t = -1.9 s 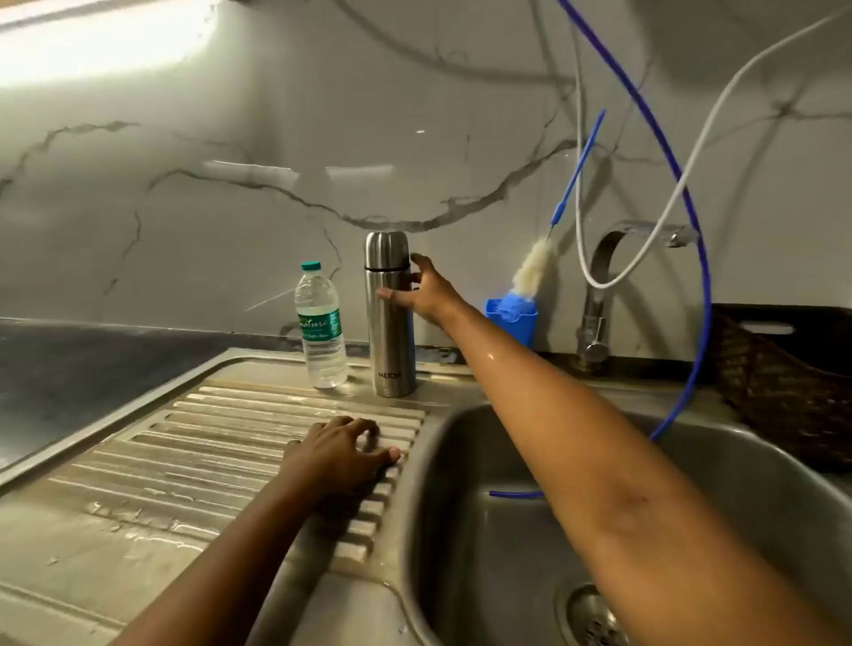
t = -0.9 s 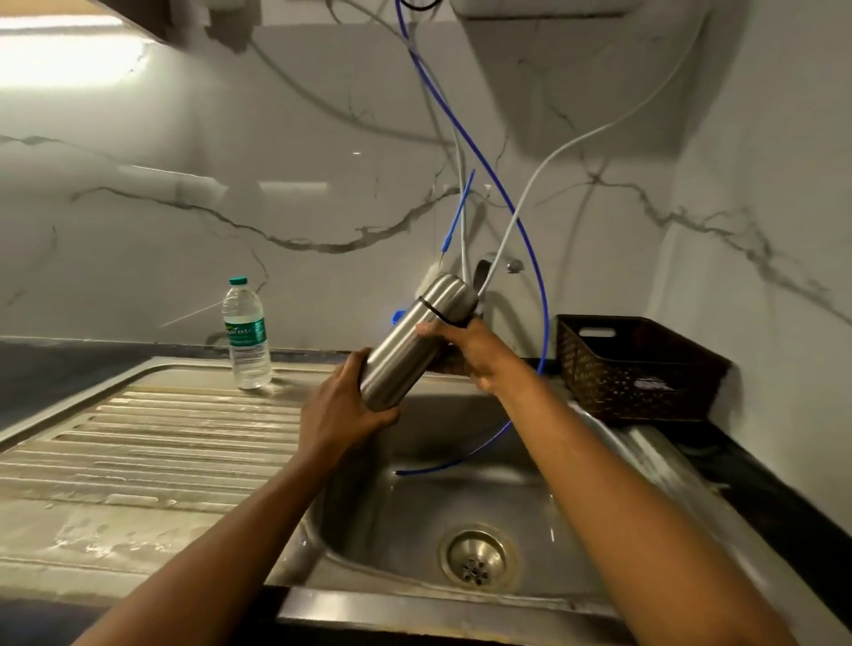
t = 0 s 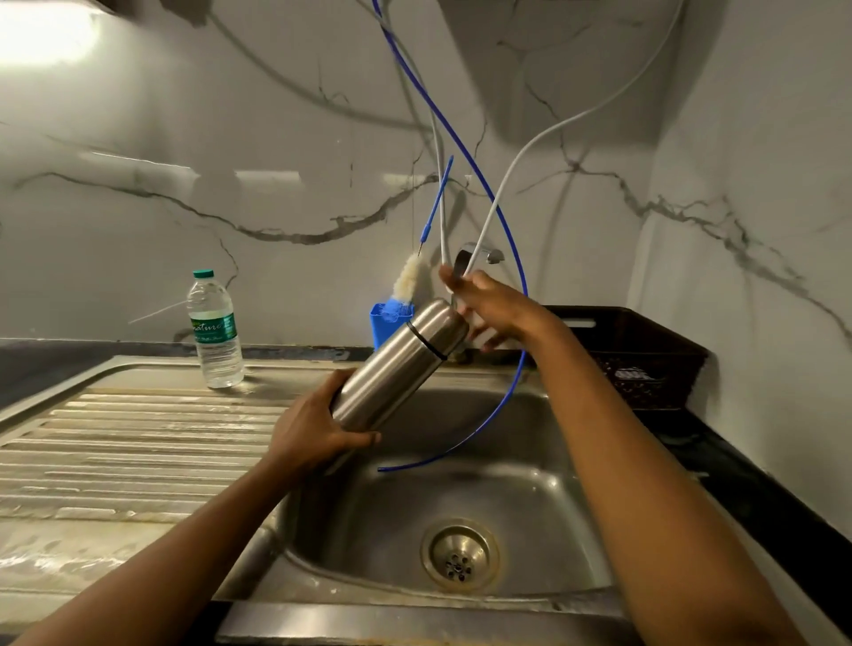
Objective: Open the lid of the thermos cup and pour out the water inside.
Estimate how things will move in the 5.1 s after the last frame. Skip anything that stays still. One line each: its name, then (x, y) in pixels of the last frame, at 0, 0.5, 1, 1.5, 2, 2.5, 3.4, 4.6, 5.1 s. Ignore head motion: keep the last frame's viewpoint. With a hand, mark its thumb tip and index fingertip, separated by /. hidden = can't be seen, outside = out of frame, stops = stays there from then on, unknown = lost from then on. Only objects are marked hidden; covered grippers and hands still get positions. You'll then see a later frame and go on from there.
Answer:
steel thermos body: (381, 389) (383, 391) (383, 391) (361, 383) (186, 354) (117, 365) (378, 364) (380, 380) (385, 384)
steel thermos cap: (441, 328) (445, 331) (450, 337) (462, 285) (357, 367) (254, 411) stops
black thermos stopper: hidden hidden hidden (404, 302) (196, 241) (96, 250) (436, 295) (441, 312) (450, 320)
left hand: (387, 439)/(360, 370) (384, 438)/(363, 370) (388, 442)/(365, 372) (381, 431)/(347, 376) (218, 392)/(179, 349) (151, 387)/(104, 359) (378, 412)/(353, 343) (384, 429)/(359, 357) (391, 439)/(366, 368)
right hand: (435, 276)/(443, 292) (426, 277)/(443, 301) (425, 291)/(444, 326) (445, 288)/(468, 258) (346, 384)/(362, 341) (246, 433)/(252, 384) (408, 274)/(437, 288) (402, 280)/(440, 311) (409, 283)/(449, 316)

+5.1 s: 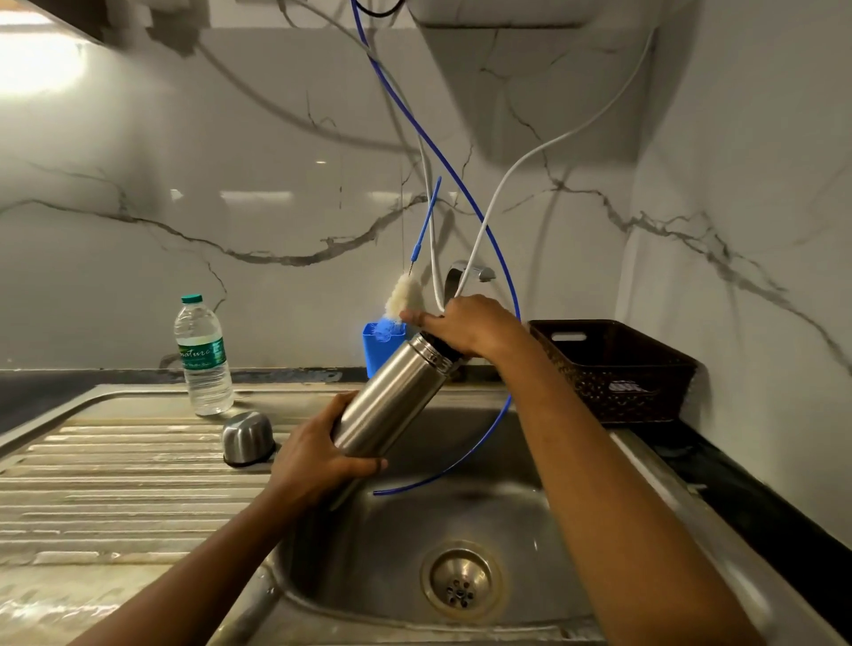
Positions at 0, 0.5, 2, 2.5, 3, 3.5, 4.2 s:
steel thermos body: (381, 406) (378, 408) (59, 406) (48, 404) (237, 380) (407, 363) (457, 486)
black thermos stopper: (446, 341) (446, 341) (265, 441) (226, 461) stops
left hand: (389, 463)/(361, 391) (386, 462)/(356, 392) (99, 442)/(49, 407) (88, 440)/(32, 406) (264, 435)/(233, 370) (409, 465)/(386, 389) (310, 499)/(318, 444)
right hand: (402, 304)/(443, 335) (400, 300)/(439, 333) (252, 464)/(266, 415) (209, 477)/(235, 414) (299, 330)/(304, 315) (399, 313)/(425, 296) (405, 481)/(422, 421)

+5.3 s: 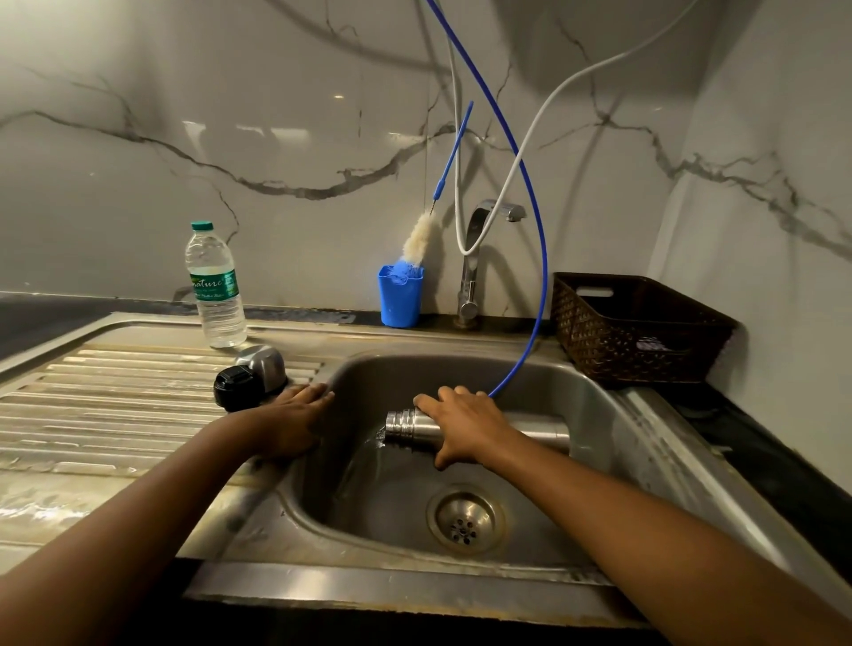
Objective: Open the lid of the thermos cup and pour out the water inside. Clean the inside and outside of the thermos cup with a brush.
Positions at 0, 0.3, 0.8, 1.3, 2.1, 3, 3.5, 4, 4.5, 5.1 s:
steel thermos body: (479, 432) (482, 428) (484, 420) (501, 406) (480, 395) (485, 386) (469, 384) (427, 376) (350, 335) (314, 328)
left hand: (321, 436)/(331, 383) (325, 437)/(330, 382) (327, 437)/(332, 383) (328, 437)/(332, 381) (327, 436)/(330, 382) (328, 436)/(330, 381) (394, 418)/(384, 363) (453, 403)/(421, 347) (378, 340)/(344, 316) (336, 325)/(315, 329)
right hand: (431, 458)/(414, 394) (435, 454)/(414, 391) (439, 446)/(411, 381) (456, 425)/(429, 363) (466, 444)/(406, 414) (462, 430)/(409, 397) (440, 341)/(479, 308) (425, 315)/(464, 303) (420, 291)/(423, 283) (447, 199)/(446, 200)

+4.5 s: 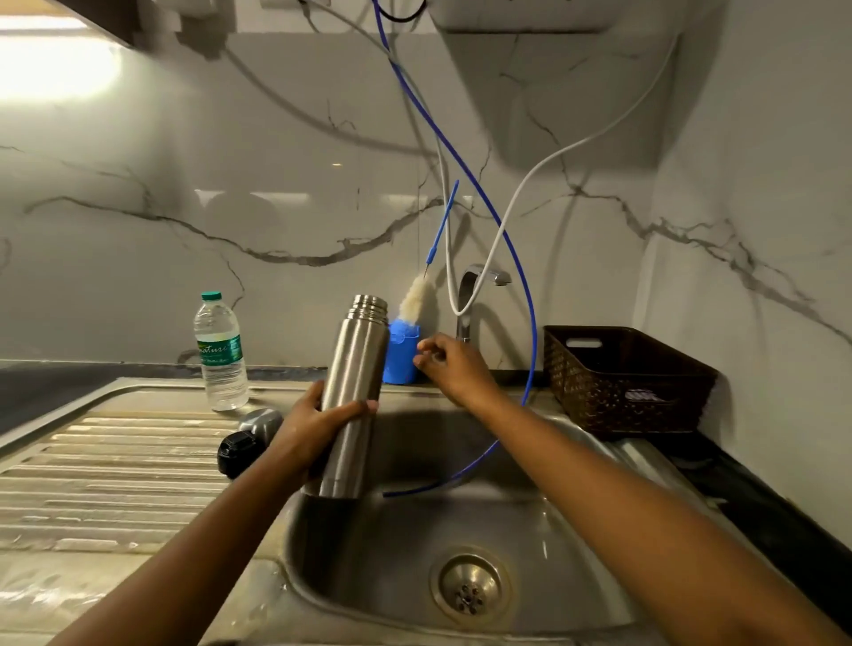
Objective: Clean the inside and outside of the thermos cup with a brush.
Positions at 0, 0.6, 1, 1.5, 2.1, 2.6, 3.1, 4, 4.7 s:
steel thermos body: (350, 398) (316, 392) (321, 388) (319, 385) (316, 383) (314, 380) (340, 391) (373, 402) (370, 403)
blue and white bottle brush: (426, 269) (433, 265) (419, 258) (425, 252) (448, 242) (460, 203) (486, 175) (453, 337) (509, 302)
left hand: (377, 404)/(344, 379) (337, 389)/(316, 392) (353, 390)/(322, 384) (346, 391)/(321, 379) (348, 393)/(314, 375) (344, 384)/(296, 367) (366, 421)/(336, 370) (402, 436)/(369, 372) (393, 441)/(364, 368)
right hand: (416, 354)/(419, 345) (439, 264)/(438, 264) (429, 263)/(422, 263) (435, 260)/(429, 258) (454, 234)/(455, 230) (474, 193)/(468, 193) (495, 166)/(486, 174) (450, 303)/(472, 318) (535, 244)/(553, 274)

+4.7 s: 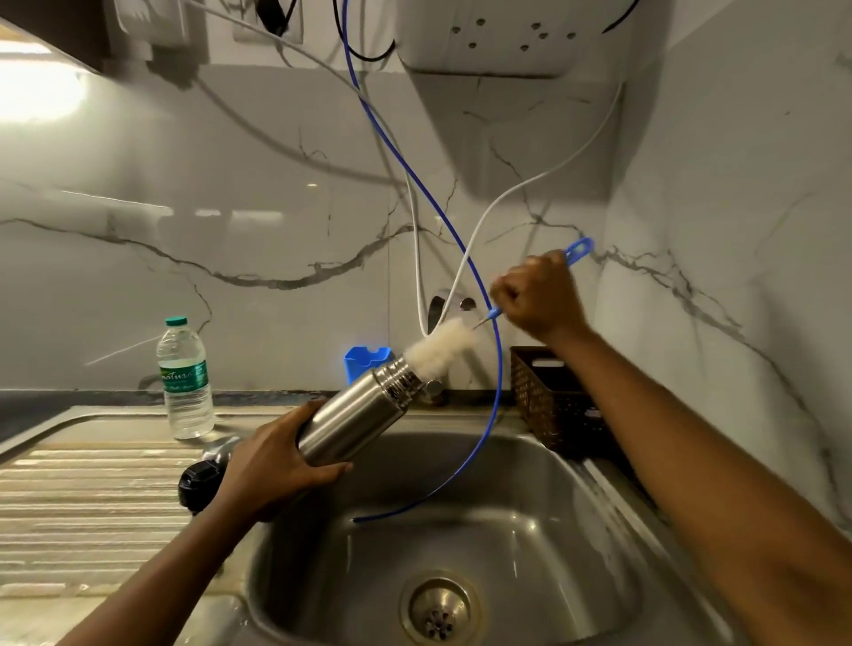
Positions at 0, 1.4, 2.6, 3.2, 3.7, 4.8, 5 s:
blue and white bottle brush: (471, 328) (501, 344) (438, 370) (486, 314) (486, 312) (477, 333) (437, 363)
right hand: (493, 274)/(512, 301) (536, 288)/(547, 321) (452, 315)/(475, 342) (509, 254)/(523, 288) (509, 253)/(521, 288) (498, 274)/(510, 311) (449, 306)/(474, 336)

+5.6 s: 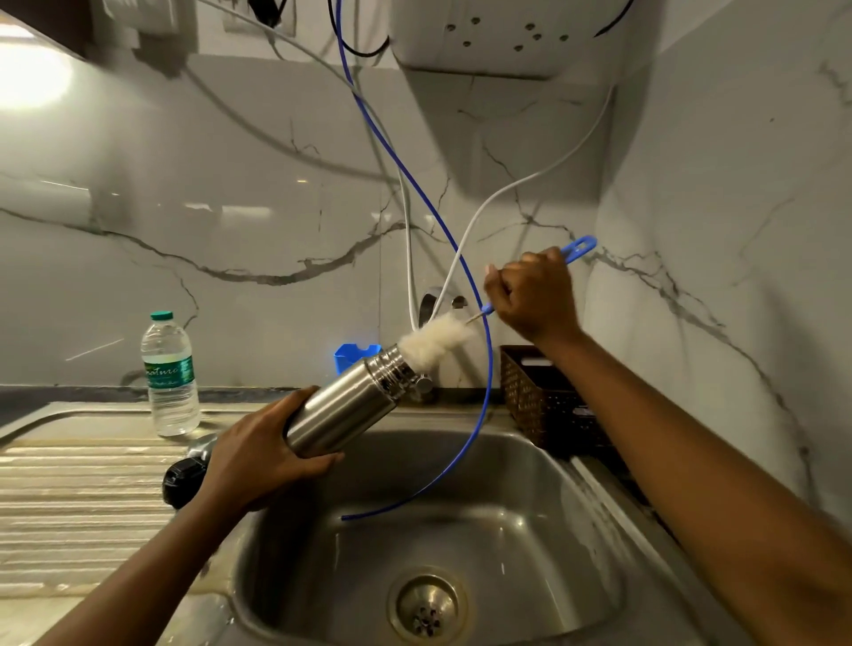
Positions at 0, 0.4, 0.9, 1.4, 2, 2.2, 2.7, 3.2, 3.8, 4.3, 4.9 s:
blue and white bottle brush: (470, 320) (447, 341) (466, 327) (430, 357) (434, 364) (432, 362) (440, 367) (441, 364) (444, 368) (443, 366) (444, 373)
left hand: (342, 457)/(318, 387) (343, 460)/(324, 390) (348, 461)/(328, 386) (344, 471)/(324, 391) (336, 466)/(330, 390) (340, 479)/(333, 393) (339, 473)/(330, 392) (334, 463)/(320, 390) (339, 469)/(328, 392) stops
right hand: (488, 262)/(504, 297) (461, 286)/(481, 322) (484, 267)/(501, 307) (436, 349)/(453, 329) (461, 346)/(470, 333) (459, 352)/(479, 344) (485, 349)/(481, 343) (485, 354)/(476, 342) (485, 354)/(484, 340) (470, 363)/(486, 359) (468, 356)/(470, 351)

